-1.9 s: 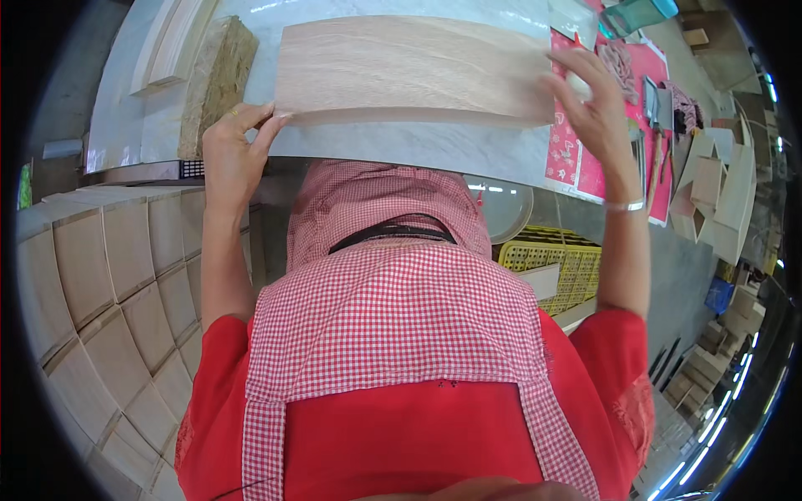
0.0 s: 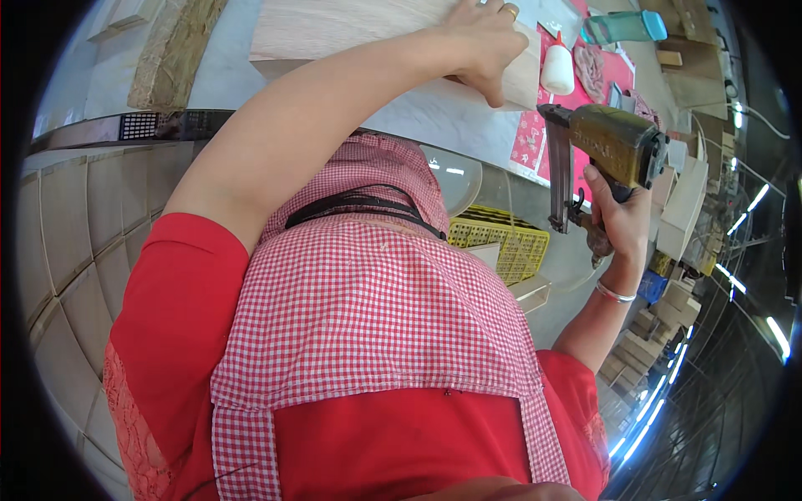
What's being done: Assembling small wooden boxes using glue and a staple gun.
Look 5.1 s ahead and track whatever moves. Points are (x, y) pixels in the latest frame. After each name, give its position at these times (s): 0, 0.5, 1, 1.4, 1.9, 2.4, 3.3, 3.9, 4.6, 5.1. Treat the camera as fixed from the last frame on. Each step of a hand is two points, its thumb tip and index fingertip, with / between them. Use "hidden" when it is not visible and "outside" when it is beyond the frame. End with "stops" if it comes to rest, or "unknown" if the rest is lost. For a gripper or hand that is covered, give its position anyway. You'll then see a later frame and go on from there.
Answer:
long open wooden box: (388, 38) (390, 37) (393, 41) (430, 44) (467, 35) (449, 34) (507, 24) (504, 8) (503, 40) (512, 51)
pneumatic staple gun: (608, 148) (601, 144) (605, 131) (597, 117) (610, 113) (588, 105) (593, 86) (649, 133) (641, 181) (645, 166)
left hand: (491, 90)/(500, 44) (484, 83)/(493, 34) (441, 80)/(454, 9) (344, 64)/outside (391, 47)/outside (381, 42)/outside (450, 58)/outside (483, 186)/(437, 75) outside outside
right hand: (587, 167)/(593, 166) (578, 165)/(585, 164) (581, 155)/(589, 154) (577, 149)/(581, 151) (588, 143)/(590, 144) (562, 135)/(568, 136) (569, 146)/(573, 120) (624, 171)/(632, 153) (626, 207)/(636, 185) (631, 199)/(637, 179)

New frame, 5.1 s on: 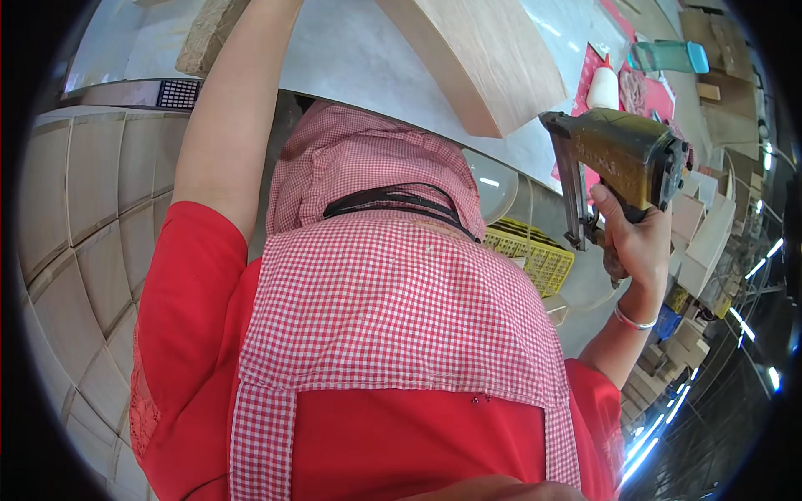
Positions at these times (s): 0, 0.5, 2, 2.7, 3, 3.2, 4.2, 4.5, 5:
long open wooden box: (474, 50) (472, 56) (450, 41) (504, 60) (523, 71) (532, 71) (555, 64) (563, 62) (572, 61)
pneumatic staple gun: (614, 157) (615, 152) (640, 173) (624, 156) (617, 150) (623, 152) (628, 143) stops
left hand: outside outside (547, 104)/(553, 40) (466, 81)/outside (474, 89)/(490, 15) (482, 84)/(495, 16) unknown
right hand: (592, 194)/(603, 173) (596, 182)/(606, 160) (620, 190)/(624, 190) (602, 189)/(611, 183) (591, 184)/(595, 182) (592, 181)/(597, 182) (600, 201)/(609, 184) (604, 199)/(610, 182) (607, 192)/(615, 176)

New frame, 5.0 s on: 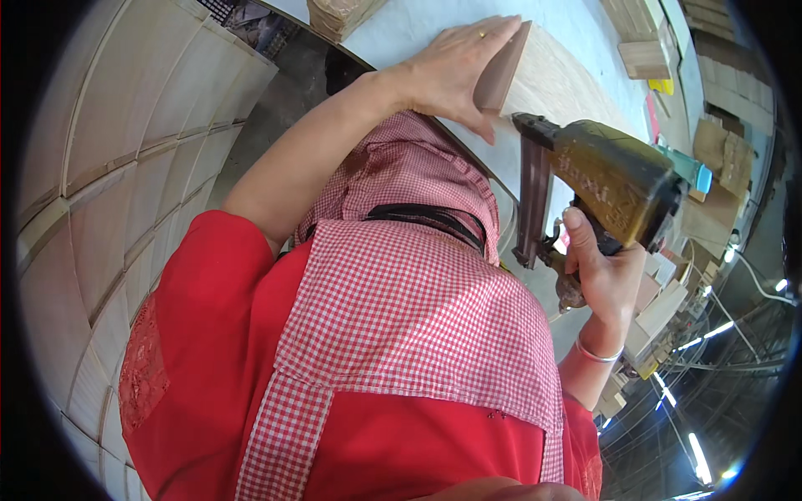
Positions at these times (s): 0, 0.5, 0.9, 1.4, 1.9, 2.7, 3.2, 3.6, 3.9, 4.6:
long open wooden box: (564, 94) (541, 107) (527, 106) (511, 106) (535, 113) (502, 363) (506, 342) (500, 346) (502, 335) (502, 335)
pneumatic staple gun: (601, 182) (606, 164) (605, 154) (611, 236) (589, 246) (568, 255) stops
left hand: (484, 126)/(518, 29) (473, 155)/(511, 56) unknown
right hand: (571, 210)/(581, 199) (561, 210)/(575, 194) (576, 198)/(585, 196) (589, 249)/(607, 246) (590, 265)/(621, 286) (457, 360)/(450, 357) (475, 346)/(466, 347) (467, 349)/(465, 352) (452, 338)/(451, 340) (580, 175)/(588, 173)

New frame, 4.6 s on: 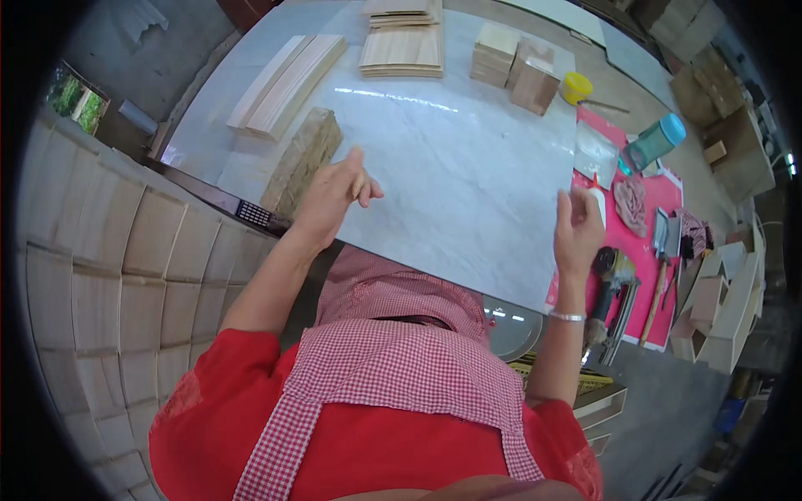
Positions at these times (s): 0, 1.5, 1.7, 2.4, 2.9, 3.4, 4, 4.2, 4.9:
long two-tone wooden plank: (298, 80) (307, 71) (327, 161) (337, 164) (339, 164) (366, 185) stops
small brown wooden square: hidden (565, 146) (553, 186) (512, 217) (488, 230) (456, 214) stops
left hand: (363, 154)/(364, 187) (289, 83)/(293, 71) (310, 172)/(316, 154) (488, 221)/(493, 212) (425, 218)/(445, 175) (434, 237)/(461, 175) (437, 236)/(465, 176) (435, 235)/(464, 175) (433, 239)/(459, 177)
right hand: (561, 196)/(573, 190) (547, 132)/(580, 146) (548, 180)/(564, 178) (526, 224)/(534, 210) (474, 246)/(487, 232) (437, 233)/(468, 192) (432, 236)/(464, 193) (432, 236)/(464, 193) (427, 243)/(473, 185)

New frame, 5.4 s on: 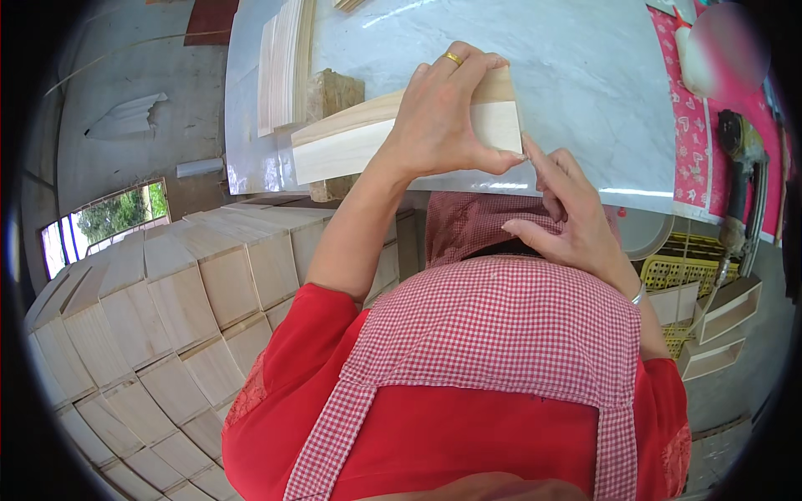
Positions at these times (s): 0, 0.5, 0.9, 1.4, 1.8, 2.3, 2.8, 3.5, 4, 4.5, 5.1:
pneumatic staple gun: (742, 157) (742, 157) (742, 157) (741, 161) (752, 141) (663, 127) (649, 117) (595, 37) (581, 22) (766, 118) (746, 146)
long two-tone wooden plank: (403, 128) (405, 127) (400, 131) (396, 135) (397, 119) (394, 134) (399, 131) (411, 119) (410, 119) (414, 127) (482, 99)
small brown wooden square: (520, 117) (519, 121) (517, 124) (514, 137) (511, 147) (507, 160) (508, 156) hidden hidden (520, 153) hidden
left hand: (505, 155)/(500, 67) (510, 148)/(505, 65) (498, 153)/(496, 68) (520, 155)/(508, 71) (531, 132)/(512, 57) (520, 155)/(495, 77) (521, 147)/(500, 75) (536, 146)/(508, 73) (537, 150)/(509, 73) (438, 114)/(417, 66) (439, 113)/(444, 105)
right hand: (515, 226)/(525, 136) (529, 210)/(525, 140) (698, 154)/(701, 158) (726, 178)/(752, 169) (739, 176)/(747, 179) (667, 200)/(662, 130) (657, 188)/(654, 122) (625, 97)/(620, 45) (618, 82)/(612, 35) (758, 164)/(767, 133) (735, 124)/(754, 102)

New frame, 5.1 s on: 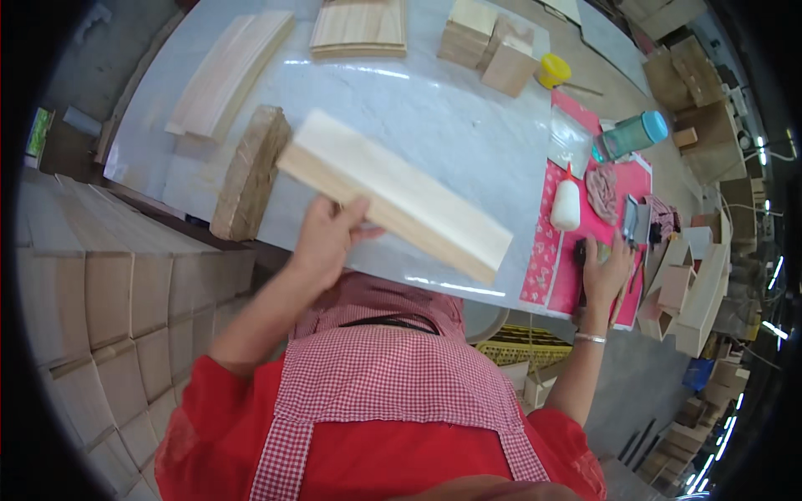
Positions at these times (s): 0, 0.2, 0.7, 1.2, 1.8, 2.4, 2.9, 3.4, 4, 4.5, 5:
long two-tone wooden plank: (395, 194) (371, 201) (367, 207) (370, 197) (371, 196) (386, 196) stops
small pale wooden square: (516, 34) (516, 34) (497, 96) (548, 218) (523, 249) (505, 236) (515, 240) (517, 243) hidden hidden hidden
left hand: (362, 195)/(363, 187) (348, 212)/(350, 206) (358, 272)/(362, 268) (452, 262)/(469, 215) (460, 252)/(486, 194) (467, 256)/(499, 196) (468, 257)/(497, 197) stops
right hand: (585, 246)/(609, 231) (530, 126)/(561, 116) (506, 120)/(521, 111) (536, 225)/(559, 221) (486, 250)/(509, 237) (453, 246)/(492, 212) (453, 246)/(491, 212) (454, 250)/(499, 210) (453, 300)/(487, 252) (482, 270)/(515, 225) (522, 304)/(545, 275)

